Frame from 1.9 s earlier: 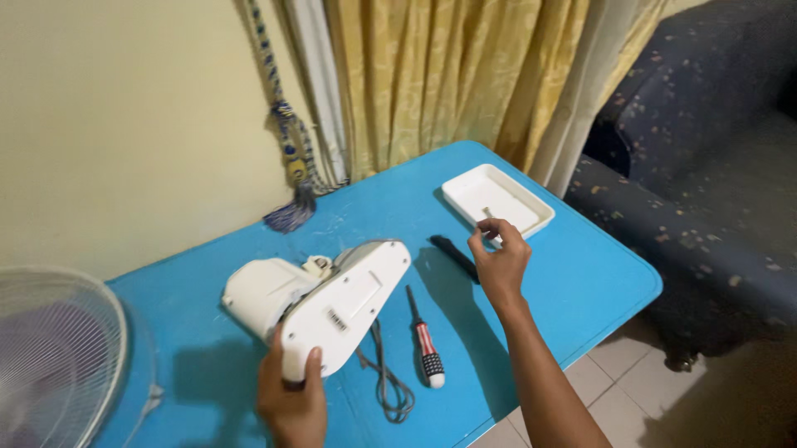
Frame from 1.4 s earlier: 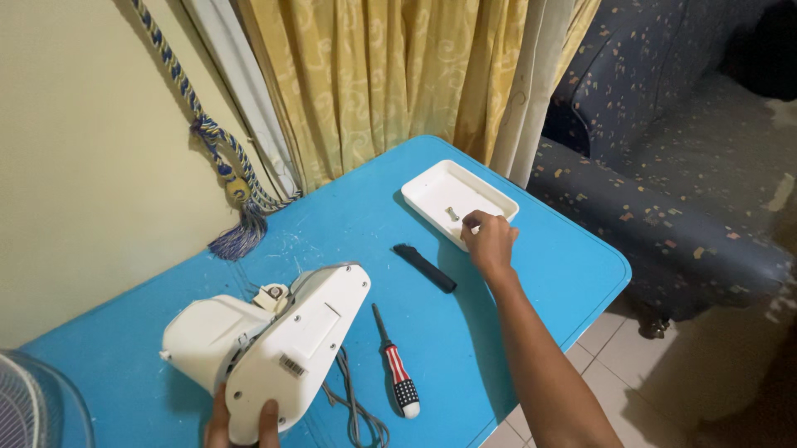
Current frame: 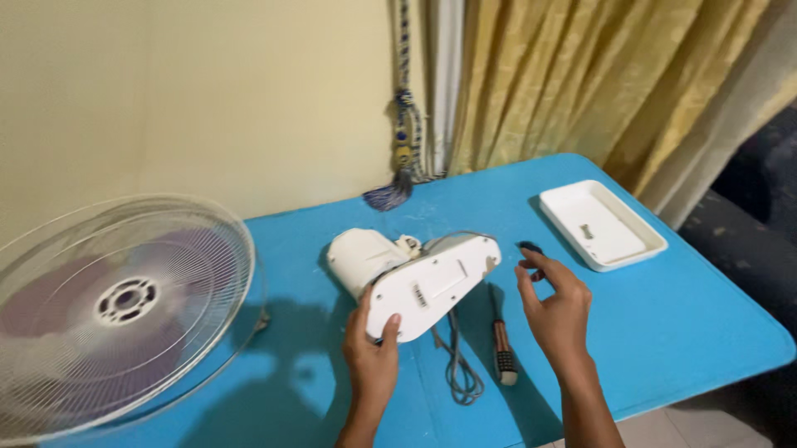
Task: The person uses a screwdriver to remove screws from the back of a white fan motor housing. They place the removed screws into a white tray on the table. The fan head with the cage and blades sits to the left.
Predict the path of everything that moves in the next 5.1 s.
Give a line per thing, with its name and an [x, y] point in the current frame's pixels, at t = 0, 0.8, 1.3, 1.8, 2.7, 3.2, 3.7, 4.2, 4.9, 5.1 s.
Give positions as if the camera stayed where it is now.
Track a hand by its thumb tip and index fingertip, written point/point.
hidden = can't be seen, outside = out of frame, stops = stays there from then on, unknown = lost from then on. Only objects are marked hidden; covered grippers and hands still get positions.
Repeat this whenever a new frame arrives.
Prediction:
flag-patterned screwdriver: [501, 337] [501, 337] [501, 337] [501, 337] [501, 337] [509, 332] [526, 319] [487, 343] [478, 341] [477, 341]
left hand: [395, 318]/[370, 288] [383, 319]/[360, 287] [384, 321]/[350, 286] [413, 302]/[410, 266] [423, 292]/[418, 263] [429, 291]/[420, 263] [428, 288]/[419, 262] [428, 292]/[419, 264] [430, 296]/[421, 270] [429, 299]/[422, 271]
right hand: [519, 270]/[525, 250] [417, 335]/[426, 296] [431, 331]/[424, 306] [431, 329]/[425, 308] [497, 323]/[508, 304] [502, 335]/[517, 325] [518, 324]/[528, 312] [482, 349]/[484, 326] [472, 346]/[474, 324] [471, 348]/[477, 323]

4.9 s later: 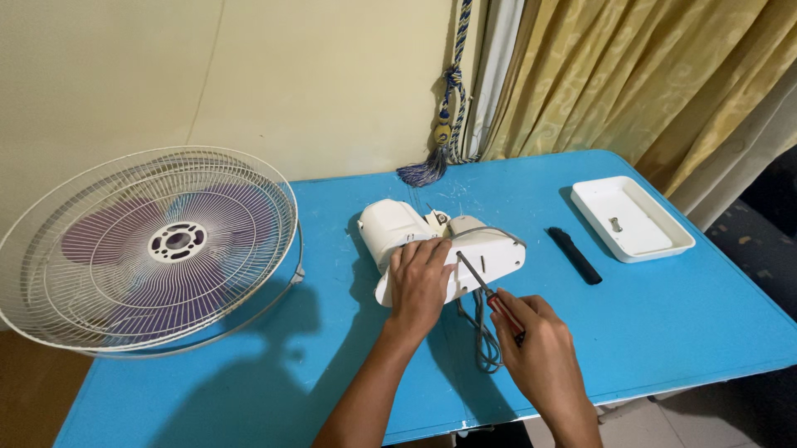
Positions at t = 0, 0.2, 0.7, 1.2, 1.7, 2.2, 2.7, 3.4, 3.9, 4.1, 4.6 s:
flag-patterned screwdriver: [502, 310] [501, 310] [499, 308] [499, 306] [496, 302] [497, 300] [496, 297] [494, 294] stops
right hand: [496, 314]/[499, 294] [496, 315]/[502, 294] [493, 325]/[506, 303] [498, 310]/[509, 303] [492, 311]/[492, 290] [493, 303]/[504, 309] [492, 299]/[505, 316] [495, 299]/[506, 314] [485, 306]/[488, 284] [488, 296]/[513, 288] [486, 299]/[492, 285]

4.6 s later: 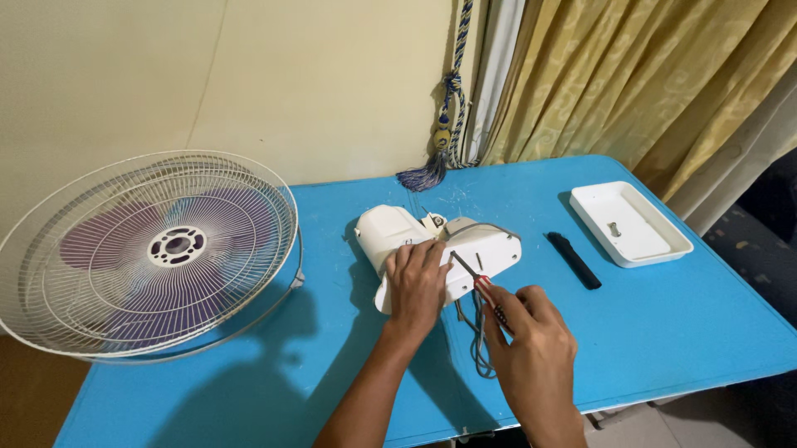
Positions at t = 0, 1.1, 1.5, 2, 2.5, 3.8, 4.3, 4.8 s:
right hand: [486, 303]/[492, 289] [492, 306]/[502, 299] [475, 306]/[516, 280] [490, 311]/[492, 284] [494, 310]/[500, 294] [496, 312]/[508, 287] [497, 307]/[518, 285] [497, 298]/[514, 294]

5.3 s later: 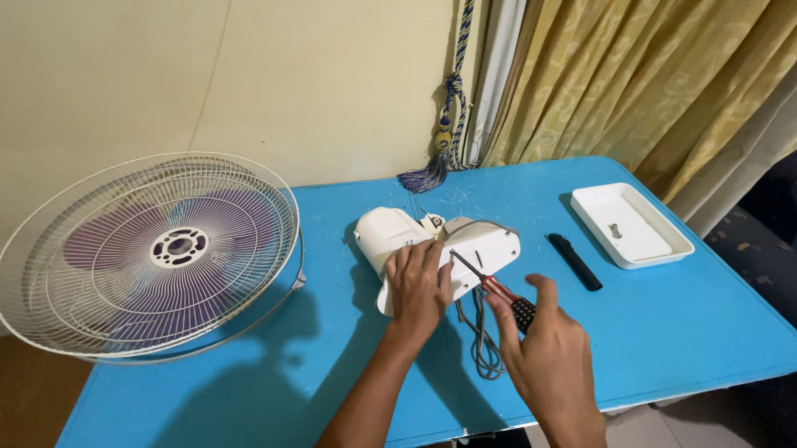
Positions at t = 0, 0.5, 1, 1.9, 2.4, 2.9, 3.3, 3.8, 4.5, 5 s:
flag-patterned screwdriver: [499, 292] [498, 294] [502, 296] [504, 298] [517, 304] [551, 305] [529, 323] [521, 321] [528, 327] [528, 327]
right hand: [497, 302]/[529, 288] [484, 310]/[523, 273] [511, 318]/[519, 292] [511, 320]/[517, 294] [518, 314]/[530, 304] [551, 321]/[561, 310] [525, 335]/[538, 319] [516, 333]/[528, 317] [476, 282]/[483, 270] [452, 261]/[459, 256]

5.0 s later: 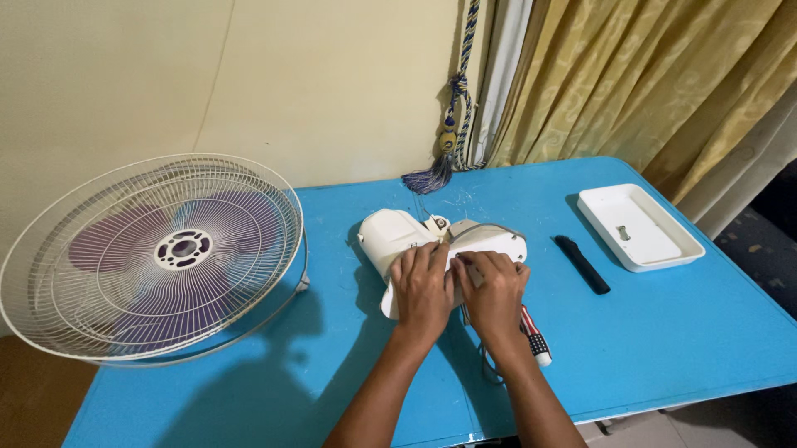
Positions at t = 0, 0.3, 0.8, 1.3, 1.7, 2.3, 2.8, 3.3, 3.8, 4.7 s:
white fan motor housing: [441, 259] [441, 260] [444, 263] [443, 264] [443, 263] [443, 264] [440, 267] [427, 281] stops
small metal screw: hidden hidden hidden hidden hidden [511, 283] [518, 282] [566, 272] [627, 259] [642, 259]
left hand: [452, 273]/[446, 244] [452, 271]/[449, 244] [456, 270]/[455, 244] [468, 274]/[461, 244] [463, 279]/[471, 250] [469, 283]/[480, 255] [492, 287]/[504, 259] [561, 268]/[566, 260] [624, 256]/[623, 255] [624, 263]/[627, 258]
right hand: [456, 263]/[463, 257] [458, 263]/[463, 257] [462, 269]/[469, 258] [480, 274]/[488, 268] [497, 280]/[505, 272] [506, 282]/[512, 273] [517, 284]/[519, 279] [568, 279]/[568, 273] [635, 265]/[631, 256] [642, 266]/[640, 264]

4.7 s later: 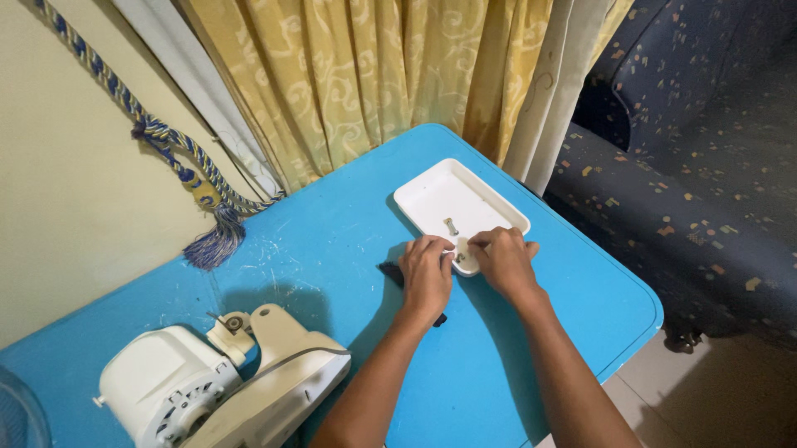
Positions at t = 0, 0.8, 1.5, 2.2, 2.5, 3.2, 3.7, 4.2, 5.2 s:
white fan motor housing: [224, 388] [224, 388] [218, 381] [218, 374] [209, 380] [216, 381] [206, 392] [201, 391] [202, 397]
flag-patterned screwdriver: [329, 445] [329, 445] [329, 445] [329, 445] [329, 445] [329, 445] [329, 445] [333, 430] outside
left hand: [451, 256]/[452, 250] [353, 326]/[346, 303] [262, 405]/[259, 386] [202, 441]/[200, 407] outside/[154, 439] outside/[157, 424] outside/[154, 422] outside/[162, 411] outside/[156, 417]
right hand: [474, 249]/[473, 245] [377, 319]/[374, 300] [305, 393]/[311, 342] [281, 375]/[286, 345] [269, 372]/[276, 345] [271, 366]/[281, 336] [334, 410]/[341, 371] [346, 418]/[340, 391] outside

